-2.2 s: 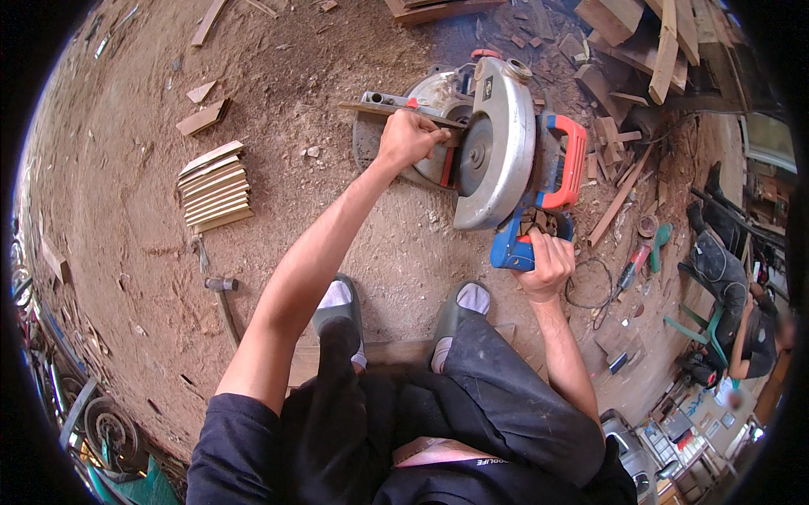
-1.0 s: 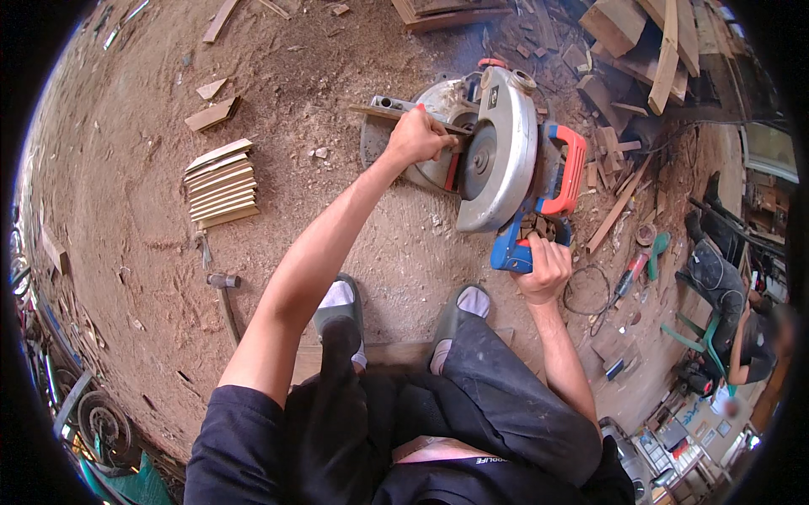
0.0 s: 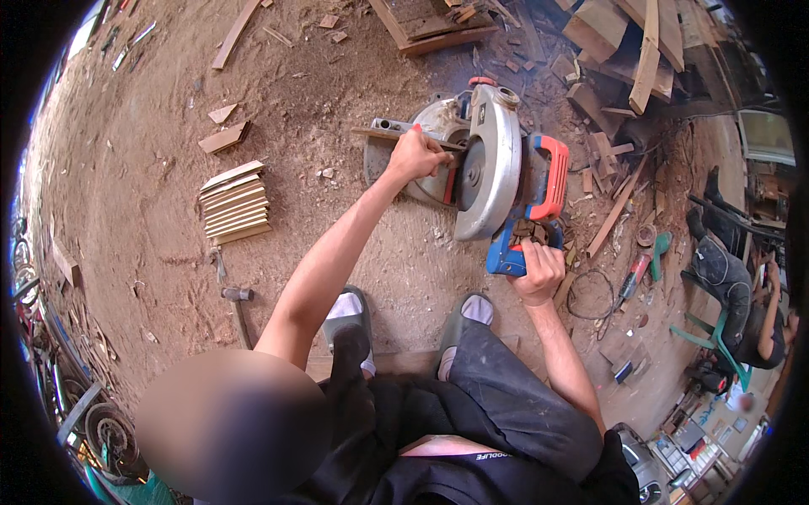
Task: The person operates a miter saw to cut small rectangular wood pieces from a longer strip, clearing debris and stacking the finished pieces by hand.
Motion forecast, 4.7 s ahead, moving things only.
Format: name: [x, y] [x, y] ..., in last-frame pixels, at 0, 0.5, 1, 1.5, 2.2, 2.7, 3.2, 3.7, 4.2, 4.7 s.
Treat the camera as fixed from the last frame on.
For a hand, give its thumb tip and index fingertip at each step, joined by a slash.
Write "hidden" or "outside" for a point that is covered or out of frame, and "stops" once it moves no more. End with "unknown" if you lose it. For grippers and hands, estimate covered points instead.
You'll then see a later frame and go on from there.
miter saw with blue handle: [487, 172] [485, 172] [485, 171] [485, 171] [484, 169] [484, 166] [488, 167] [486, 168] [504, 153] [507, 158]
small notched wood piece: [451, 160] [452, 160] [452, 161] [451, 161] [453, 159] hidden hidden hidden [413, 185] [404, 237]
left hand: [451, 157]/[440, 162] [450, 157]/[441, 162] [452, 157]/[442, 161] [451, 158]/[442, 161] [450, 157]/[442, 161] [449, 156]/[441, 159] [442, 155]/[433, 155] [442, 156]/[435, 154] [398, 187]/[393, 191] [385, 236]/[381, 247]
right hand: [514, 250]/[524, 240] [512, 250]/[524, 240] [511, 251]/[523, 239] [510, 252]/[523, 240] [509, 250]/[521, 238] [512, 250]/[524, 235] [519, 249]/[534, 231] [518, 249]/[528, 235] [552, 237]/[571, 200] [579, 223]/[592, 185]

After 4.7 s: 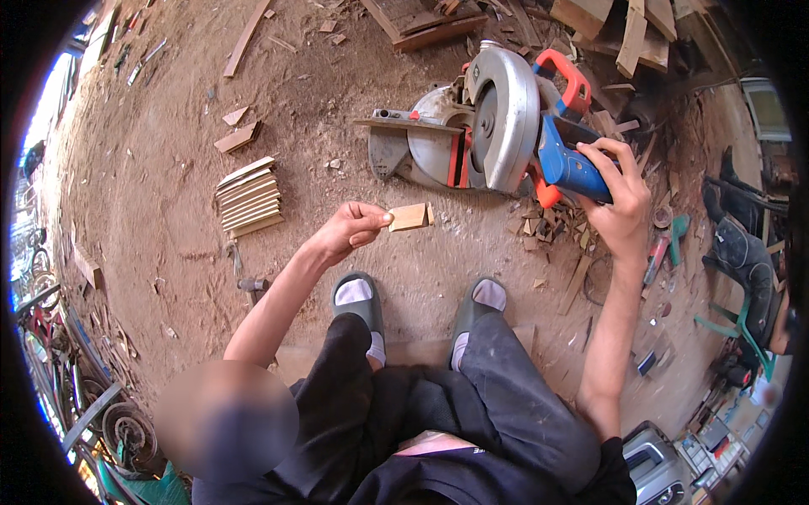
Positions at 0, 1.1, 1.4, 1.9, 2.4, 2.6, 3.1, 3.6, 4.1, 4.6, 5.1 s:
small notched wood piece: [408, 217] [460, 284] [457, 279] [461, 288] [458, 285] [464, 290] [461, 287] [452, 285] [456, 279] [440, 283] [430, 285]
left hand: [389, 216]/[386, 228] [447, 280]/[448, 282] [443, 276]/[446, 279] [463, 299]/[457, 306] [459, 280]/[457, 305] [460, 281]/[464, 310] [458, 277]/[460, 307] [450, 284]/[458, 292] [448, 295]/[451, 283] [450, 309]/[447, 289] [438, 308]/[436, 288]
right hand: [578, 189]/[583, 145] [474, 298]/[479, 298] [475, 305]/[478, 295] [475, 295]/[480, 298] [507, 293]/[488, 294] [498, 290]/[494, 286] [495, 295]/[498, 290] [546, 459]/[543, 445] [449, 286]/[468, 292] [575, 455]/[548, 446] [506, 418]/[511, 405]

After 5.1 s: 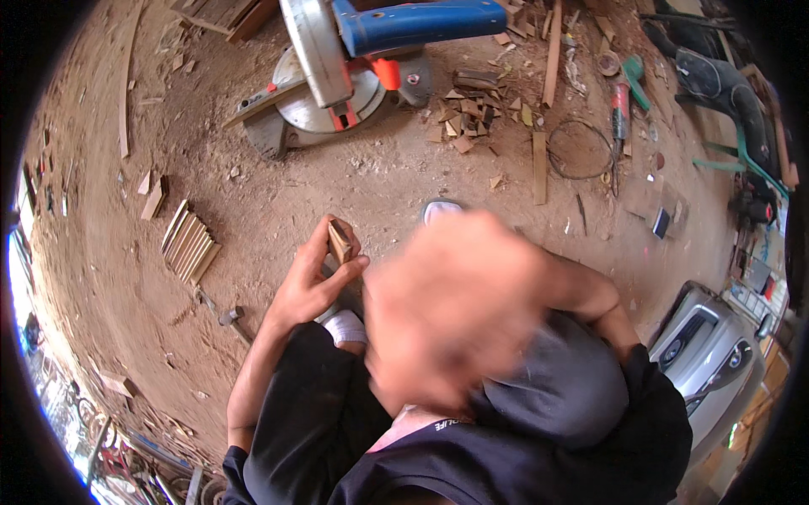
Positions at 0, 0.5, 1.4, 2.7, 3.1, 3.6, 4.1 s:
small notched wood piece: [339, 242] [335, 250] [363, 230] hidden hidden hidden hidden
left hand: [358, 262]/[348, 242] [352, 256]/[351, 266] [375, 243]/[365, 253] [334, 270]/[338, 256] [332, 277]/[336, 262] [334, 279]/[341, 268] [334, 281]/[343, 270]
right hand: [399, 385]/[408, 363] [344, 246]/[341, 233] [373, 235]/[392, 222] [541, 89]/[537, 87] [532, 43]/[544, 41] [531, 46]/[531, 40] [508, 38]/[521, 31]

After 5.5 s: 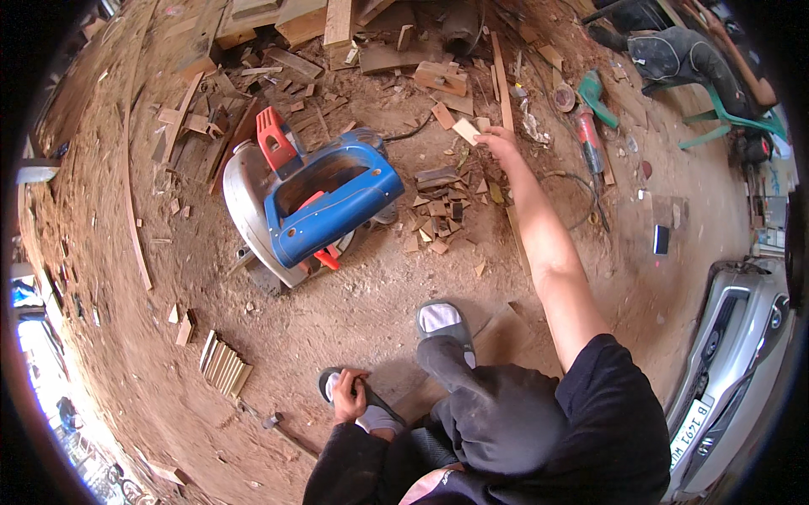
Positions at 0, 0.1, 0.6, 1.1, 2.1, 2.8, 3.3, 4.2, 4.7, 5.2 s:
small rectangular wood block: [466, 131] [483, 134] [474, 129] [491, 150] [506, 174] [499, 185] [499, 166] [364, 301] [384, 252] [381, 259]
right hand: [475, 131]/[479, 125] [477, 127]/[479, 123] [485, 139]/[492, 132] [490, 139]/[487, 140] [507, 184]/[505, 169] [508, 190]/[508, 174] [509, 174]/[509, 160] [378, 307]/[370, 292] [391, 261]/[398, 257] [387, 267]/[396, 263]

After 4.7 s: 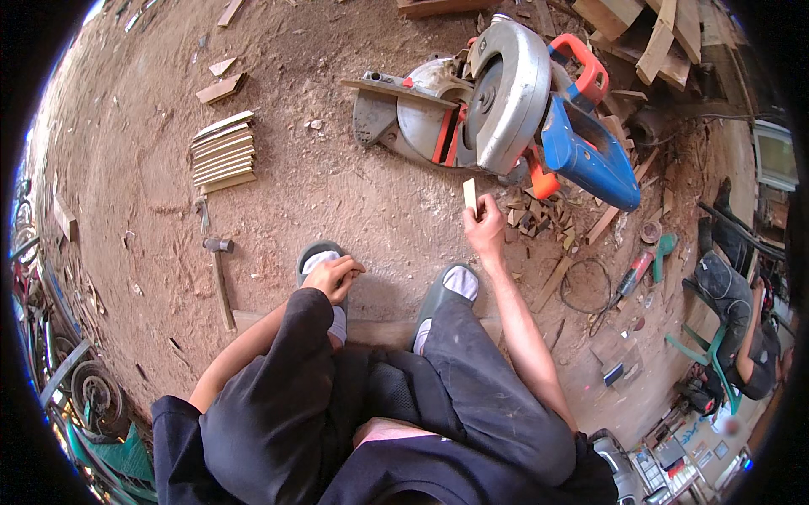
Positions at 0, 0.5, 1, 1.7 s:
small rectangular wood block: [470, 197] [461, 199] [456, 197] [453, 193]
right hand: [468, 208]/[476, 211] [461, 209]/[468, 213] [453, 205]/[462, 215] [448, 201]/[458, 212]

